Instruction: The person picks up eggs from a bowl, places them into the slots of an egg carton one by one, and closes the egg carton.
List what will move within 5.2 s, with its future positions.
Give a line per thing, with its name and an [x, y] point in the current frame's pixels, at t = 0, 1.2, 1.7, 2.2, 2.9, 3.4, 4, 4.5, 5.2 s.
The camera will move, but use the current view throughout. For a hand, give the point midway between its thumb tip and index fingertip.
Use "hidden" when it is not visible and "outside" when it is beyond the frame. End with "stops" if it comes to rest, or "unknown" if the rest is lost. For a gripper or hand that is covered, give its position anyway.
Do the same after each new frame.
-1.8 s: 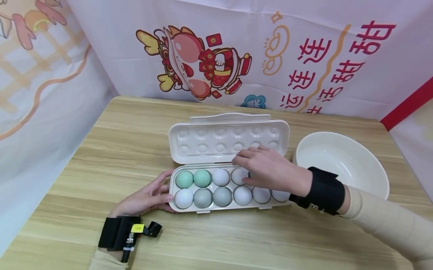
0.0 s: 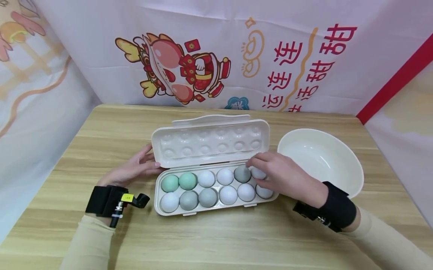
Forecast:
white plastic egg carton with hinged lid: [213, 171] [217, 173] [216, 173] [217, 175] [220, 182] [221, 186] [223, 186] stops
left hand: [158, 152] [157, 133] [160, 135] [161, 143] [170, 174] [178, 188] [182, 191] [184, 195] [186, 196]
right hand: [248, 175] [276, 198] [271, 188] [270, 188] [270, 189] [269, 189] [272, 193] [283, 199] [264, 200]

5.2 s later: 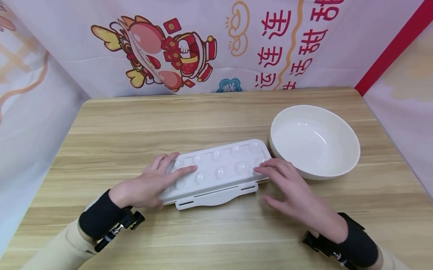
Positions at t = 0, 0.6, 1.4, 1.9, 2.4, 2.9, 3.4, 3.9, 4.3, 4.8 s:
left hand: [177, 185] [182, 189] [189, 185] [187, 183] [185, 182] stops
right hand: [256, 184] [248, 188] [246, 188] [205, 186] [193, 180] [191, 180] [194, 180] [207, 177] [223, 175] [232, 175]

